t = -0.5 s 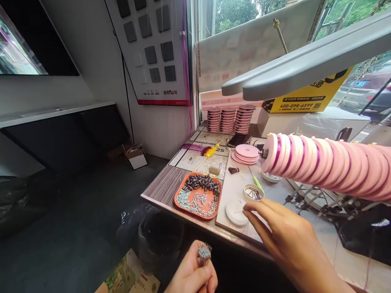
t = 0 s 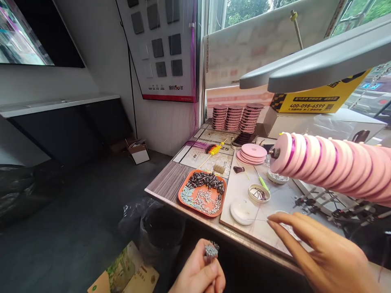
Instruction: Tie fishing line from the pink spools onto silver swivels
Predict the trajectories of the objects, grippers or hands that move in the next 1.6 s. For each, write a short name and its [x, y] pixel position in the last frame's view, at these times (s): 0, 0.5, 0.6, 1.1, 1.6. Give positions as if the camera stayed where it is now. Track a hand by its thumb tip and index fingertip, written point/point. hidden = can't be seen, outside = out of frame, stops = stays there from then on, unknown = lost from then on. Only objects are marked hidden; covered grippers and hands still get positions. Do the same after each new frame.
left hand: [219, 261]/[216, 264] [226, 255]/[216, 263] [225, 256]/[217, 264] [225, 261]/[218, 269] [225, 261]/[218, 270]

